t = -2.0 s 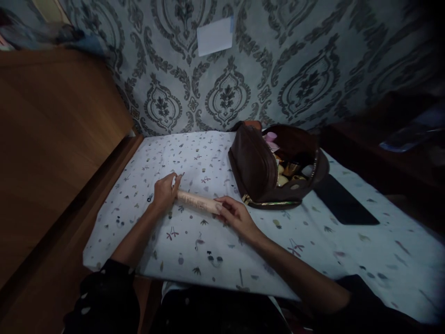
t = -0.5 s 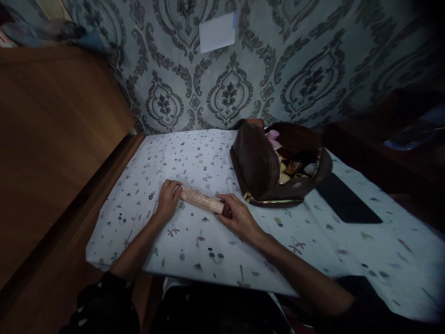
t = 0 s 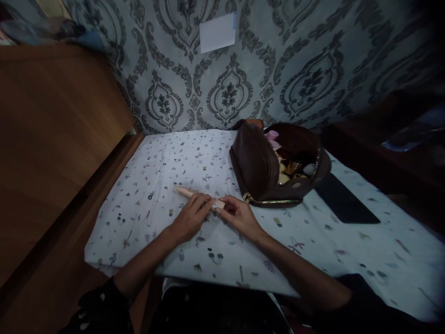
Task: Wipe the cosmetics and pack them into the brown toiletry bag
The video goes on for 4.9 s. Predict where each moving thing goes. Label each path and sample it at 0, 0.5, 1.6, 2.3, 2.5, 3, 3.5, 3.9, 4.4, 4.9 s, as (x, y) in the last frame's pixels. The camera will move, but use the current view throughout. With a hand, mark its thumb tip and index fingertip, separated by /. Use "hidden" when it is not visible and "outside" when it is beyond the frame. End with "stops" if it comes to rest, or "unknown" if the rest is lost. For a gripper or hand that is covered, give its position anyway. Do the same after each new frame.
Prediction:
peach cosmetic tube: (195, 194) (204, 198) (200, 185) (218, 168) (275, 162) (292, 156) (282, 152) (283, 153) (284, 156) (286, 159)
white wipe: hidden (174, 184) (184, 185) (226, 211) (264, 206) (282, 185) (272, 193) (265, 197) (263, 207) (256, 211)
left hand: (207, 209)/(220, 200) (180, 188)/(185, 178) (193, 178)/(197, 179) (244, 199)/(229, 188) (298, 202)/(273, 190) (305, 182)/(286, 185) unknown
right hand: (216, 209)/(217, 205) (216, 205)/(215, 199) (221, 204)/(217, 199) (254, 205)/(240, 188) (295, 184)/(282, 173) (302, 153)/(303, 151) (295, 146)/(285, 146) (286, 150)/(280, 137) (282, 155)/(280, 141) (283, 154)/(279, 141)

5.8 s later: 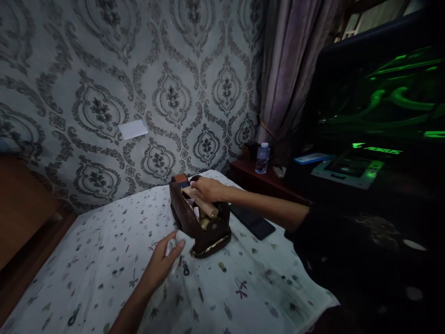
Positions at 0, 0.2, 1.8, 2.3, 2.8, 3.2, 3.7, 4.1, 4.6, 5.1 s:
white wipe: (181, 246) (175, 231) hidden hidden hidden (143, 222) stops
brown toiletry bag: (201, 217) (201, 217) (202, 218) (202, 213) (202, 209) (203, 208) (205, 211) (205, 209) (203, 209) (199, 209)
left hand: (185, 241)/(183, 241) (179, 226)/(177, 238) (179, 174)/(181, 178) (180, 170)/(179, 169) (185, 172)/(184, 168) (186, 177)/(188, 171) (196, 203)/(202, 184) (213, 226)/(213, 202) (204, 219)/(214, 204) (199, 222)/(205, 201)
right hand: (192, 193)/(189, 190) (187, 192)/(182, 189) (180, 169)/(178, 171) (182, 163)/(187, 165) (190, 171)/(191, 167) (194, 177)/(193, 174) (203, 192)/(199, 186) (213, 198)/(205, 193) (222, 198)/(209, 194) (220, 213)/(212, 199)

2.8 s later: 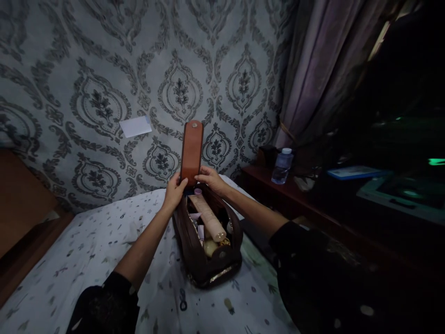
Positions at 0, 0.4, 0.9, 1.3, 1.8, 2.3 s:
left hand: (189, 178)/(189, 173) (190, 186)/(193, 178) (200, 221)/(208, 198) (219, 254)/(221, 224) (209, 244)/(223, 226) (202, 249)/(211, 222)
right hand: (195, 178)/(196, 174) (199, 186)/(198, 183) (209, 207)/(205, 199) (221, 218)/(212, 208) (235, 221)/(217, 211) (229, 239)/(220, 218)

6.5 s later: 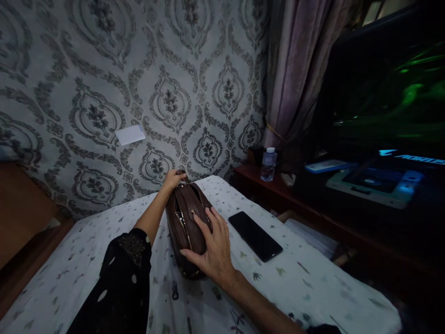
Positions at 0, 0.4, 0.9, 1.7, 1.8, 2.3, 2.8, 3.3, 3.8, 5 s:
left hand: (187, 171)/(186, 169) (188, 174)/(187, 178) (175, 185)/(172, 189) (172, 185)/(172, 189) (172, 186)/(173, 191) (174, 189)/(176, 190) (187, 182)/(187, 185) (187, 187)/(189, 186) (188, 197)/(190, 196) (171, 192)/(172, 198)
right hand: (182, 246)/(194, 215) (182, 248)/(194, 215) (181, 246)/(194, 214) (182, 246)/(195, 216) (182, 246)/(195, 216) (184, 244)/(193, 216) (184, 245)/(193, 218) (182, 247)/(192, 218) (181, 246)/(194, 214) (186, 245)/(188, 223)

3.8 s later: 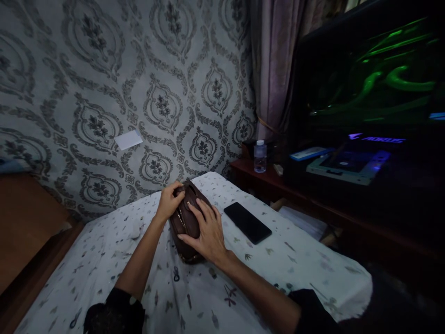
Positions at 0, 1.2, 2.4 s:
left hand: (183, 191)/(186, 190) (169, 188)/(170, 194) (187, 185)/(188, 187)
right hand: (179, 234)/(189, 205) (183, 232)/(184, 214) (191, 231)/(195, 210)

